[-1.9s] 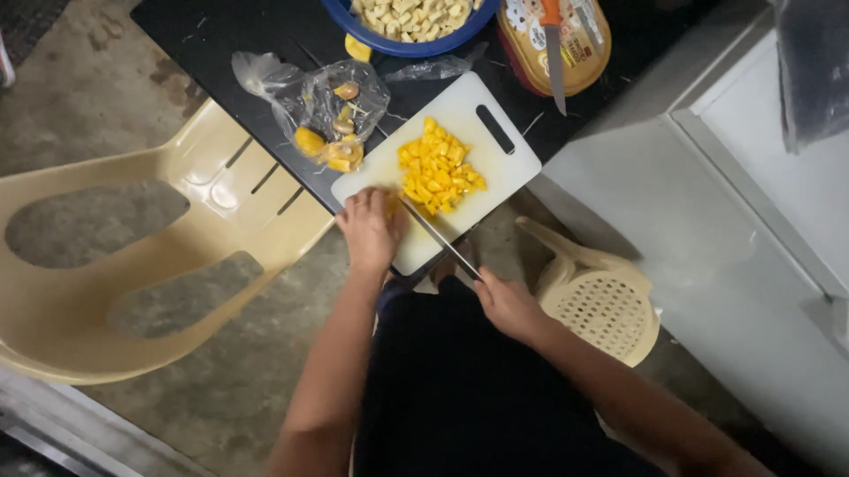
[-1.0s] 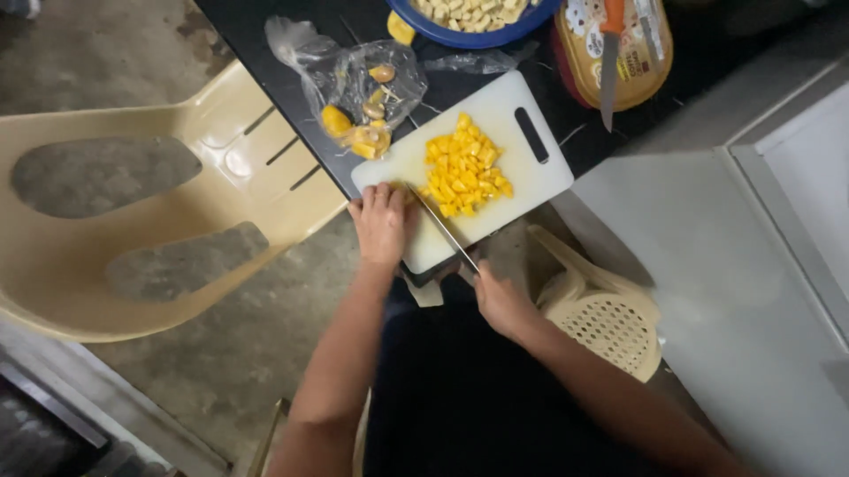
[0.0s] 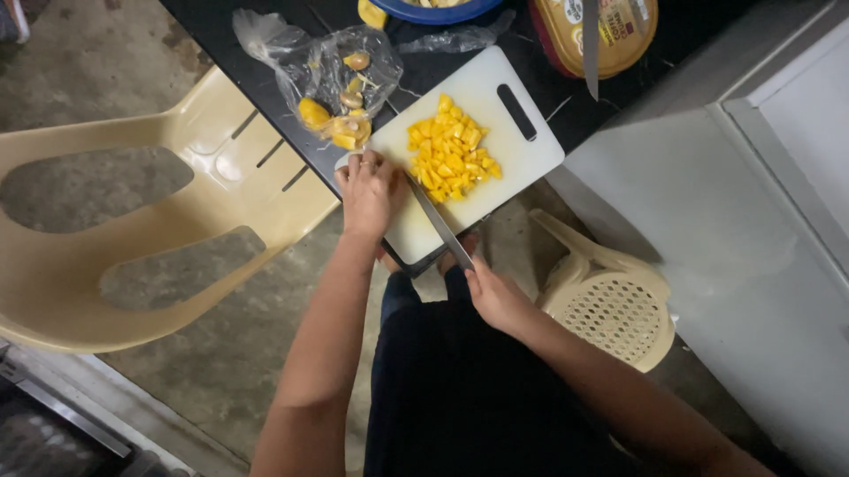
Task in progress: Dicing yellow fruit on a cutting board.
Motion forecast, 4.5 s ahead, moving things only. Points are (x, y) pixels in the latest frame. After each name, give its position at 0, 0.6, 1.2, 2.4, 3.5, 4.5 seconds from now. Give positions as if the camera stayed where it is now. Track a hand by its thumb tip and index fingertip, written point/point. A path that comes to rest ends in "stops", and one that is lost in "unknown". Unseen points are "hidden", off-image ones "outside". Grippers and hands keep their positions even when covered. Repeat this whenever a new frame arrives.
yellow fruit piece: (400, 168) (392, 172) (368, 183) (374, 173) (374, 181) (398, 190)
left hand: (401, 178)/(394, 172) (389, 152)/(387, 152) (424, 182)/(429, 165) (412, 195)/(399, 180) (359, 184)/(363, 161) (388, 191)/(381, 189)
right hand: (468, 273)/(470, 257) (480, 290)/(480, 282) (477, 287)/(480, 282) (473, 264)/(482, 256) (469, 277)/(471, 263) (485, 268)/(486, 259)

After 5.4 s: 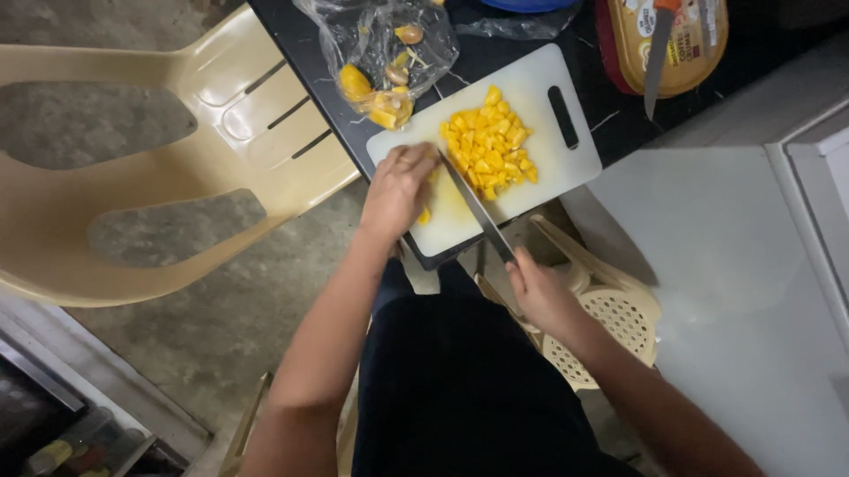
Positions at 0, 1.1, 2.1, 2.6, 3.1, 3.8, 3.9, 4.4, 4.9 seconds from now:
large black-handled kitchen knife: (491, 231) (490, 224) (480, 243) (477, 225) (481, 242) (517, 209) (523, 206) (501, 232) (488, 237)
yellow fruit piece: (423, 215) (423, 215) (442, 189) (441, 191) (440, 189) hidden hidden hidden hidden
oval yellow fruit pod: (354, 82) (354, 82) (354, 82) (354, 82) (354, 82) (354, 82) (354, 82) (394, 85) (365, 83)
left hand: (418, 181)/(430, 157) (416, 175)/(414, 172) (429, 187)/(428, 185) (430, 195)/(428, 191) (427, 197)/(425, 192) (442, 169)/(448, 156) (440, 168)/(447, 153) (382, 94)/(396, 72) (376, 81)/(368, 72)
right hand: (509, 268)/(514, 267) (502, 254)/(508, 244) (500, 279)/(504, 272) (493, 256)/(499, 238) (499, 270)/(506, 261) (530, 241)/(539, 235) (536, 249)/(548, 235) (512, 281)/(520, 279) (498, 288)/(502, 290)

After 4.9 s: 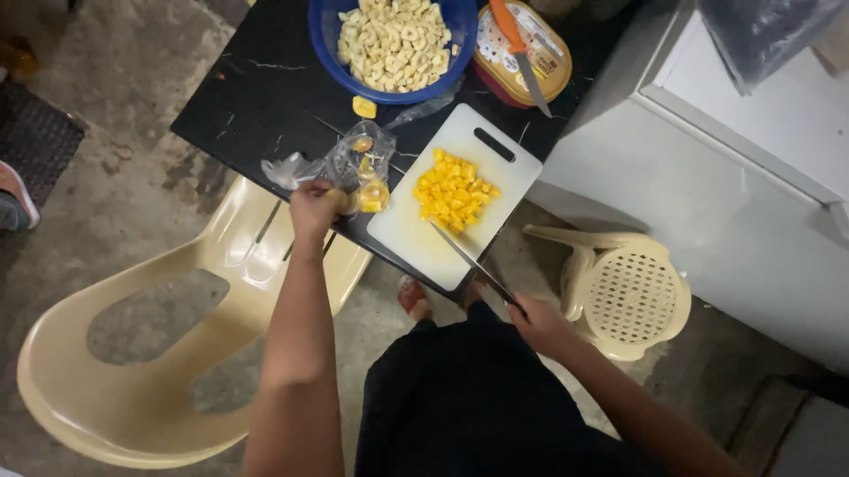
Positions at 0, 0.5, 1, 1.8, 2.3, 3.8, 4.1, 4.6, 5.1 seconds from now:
large black-handled kitchen knife: (482, 270) (476, 257) (456, 235) (496, 240) (493, 240) (481, 232) (464, 233) (474, 228) (482, 216)
oval yellow fruit pod: (337, 200) (322, 209) (403, 287) (436, 310) (440, 309) (450, 316) (443, 308) (437, 306) (453, 296)
left hand: (345, 195)/(336, 191) (316, 215)/(318, 192) (414, 287)/(396, 231) (430, 306)/(439, 260) (431, 292)/(437, 268) (445, 311)/(439, 283) (442, 304)/(434, 277) (438, 294)/(438, 269) (450, 302)/(443, 269)
right hand: (510, 307)/(515, 308) (490, 296)/(498, 276) (438, 296)/(430, 284) (449, 308)/(453, 292) (445, 312)/(451, 299) (453, 294)/(453, 278) (451, 293)/(455, 275) (453, 290)/(457, 278) (462, 277)/(461, 265)

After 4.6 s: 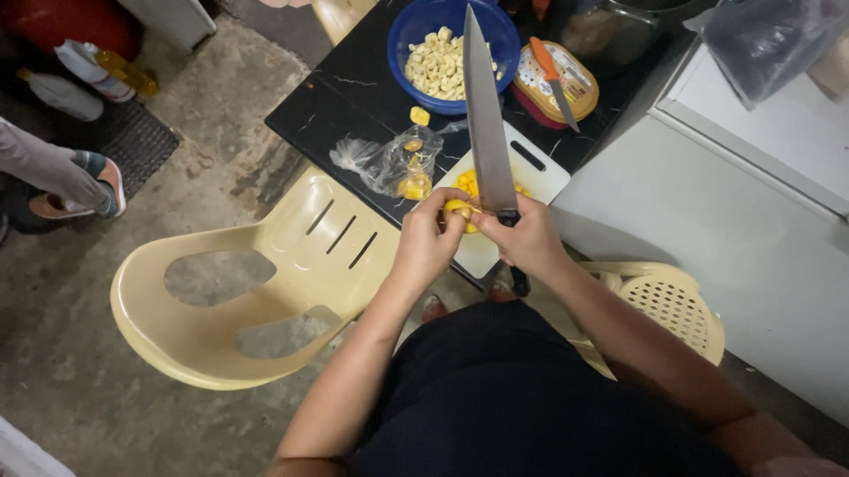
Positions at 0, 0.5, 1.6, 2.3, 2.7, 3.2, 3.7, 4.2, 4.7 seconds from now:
large black-handled kitchen knife: (495, 166) (501, 160) (509, 157) (507, 164) (505, 187) (506, 185) (478, 186) (406, 155) (471, 263)
oval yellow fruit pod: (462, 212) (475, 201) (462, 210) (470, 210) (481, 210) (479, 215) (464, 221) (394, 184) (377, 174)
yellow fruit piece: hidden hidden hidden hidden hidden hidden (399, 239) (415, 250) (444, 236)
left hand: (463, 213)/(464, 197) (472, 207)/(469, 189) (455, 204)/(458, 187) (455, 205)/(468, 199) (466, 208)/(477, 196) (458, 215)/(466, 198) (396, 233)/(393, 229) (405, 251)/(411, 243) (438, 228)/(435, 231)
right hand: (476, 216)/(479, 213) (483, 211)/(483, 205) (483, 209)/(482, 194) (489, 206)/(482, 202) (499, 207)/(492, 209) (501, 213)/(493, 214) (460, 217)/(469, 214) (392, 168)/(402, 176) (488, 292)/(488, 275)

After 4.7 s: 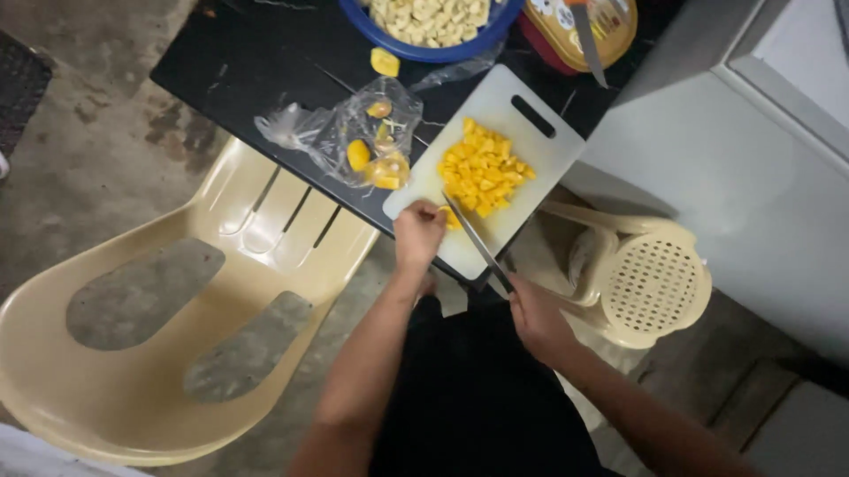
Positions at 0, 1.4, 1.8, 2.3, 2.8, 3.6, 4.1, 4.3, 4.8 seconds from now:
large black-handled kitchen knife: (490, 261) (482, 264) (484, 262) (518, 252) (512, 257) (501, 251) (484, 250) (484, 240) (524, 228)
yellow fruit piece: (450, 219) (439, 215) (440, 219) (453, 213) (463, 204) (450, 204) (448, 223) stops
left hand: (442, 209)/(437, 211) (428, 215)/(424, 211) (427, 216)/(422, 214) (433, 223)/(453, 202) (450, 219)/(451, 204) (444, 211)/(442, 204) (436, 208)/(434, 208) (433, 211)/(432, 209) (439, 184)/(444, 170)
right hand: (513, 300)/(510, 275) (503, 299)/(509, 289) (506, 291)/(511, 289) (540, 288)/(542, 285) (534, 291)/(539, 289) (523, 286)/(527, 281) (505, 262)/(506, 288) (506, 269)/(510, 260) (536, 262)/(547, 261)

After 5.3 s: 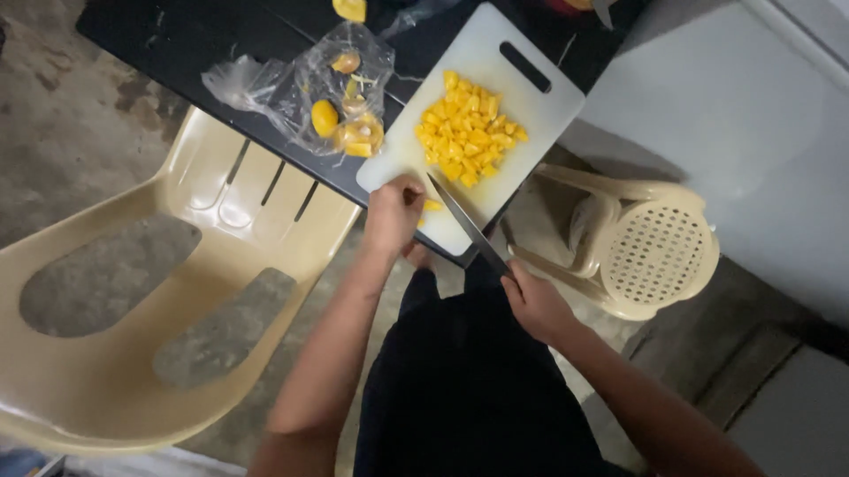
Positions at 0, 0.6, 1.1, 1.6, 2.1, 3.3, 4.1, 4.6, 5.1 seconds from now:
large black-handled kitchen knife: (483, 245) (484, 237) (482, 210) (501, 220) (481, 251) (478, 234) (523, 197) (499, 213) (478, 229)
oval yellow fruit pod: (325, 118) (325, 118) (325, 118) (325, 118) (325, 118) (325, 118) (325, 118) (335, 115) (306, 105)
yellow fruit piece: (432, 205) hidden hidden (417, 218) (427, 192) (428, 199) hidden hidden hidden
left hand: (419, 195)/(420, 191) (414, 190)/(406, 186) (409, 190)/(408, 184) (408, 226)/(415, 205) (420, 204)/(418, 195) (428, 203)/(427, 196) (421, 155)/(426, 139) (340, 127)/(326, 104) (313, 109)/(299, 98)
right hand: (504, 279)/(508, 278) (509, 267)/(512, 266) (503, 240)/(513, 234) (519, 262)/(527, 261) (502, 284)/(505, 275) (498, 261)/(504, 258) (531, 234)/(540, 235) (512, 248)/(519, 244) (494, 259)/(504, 253)

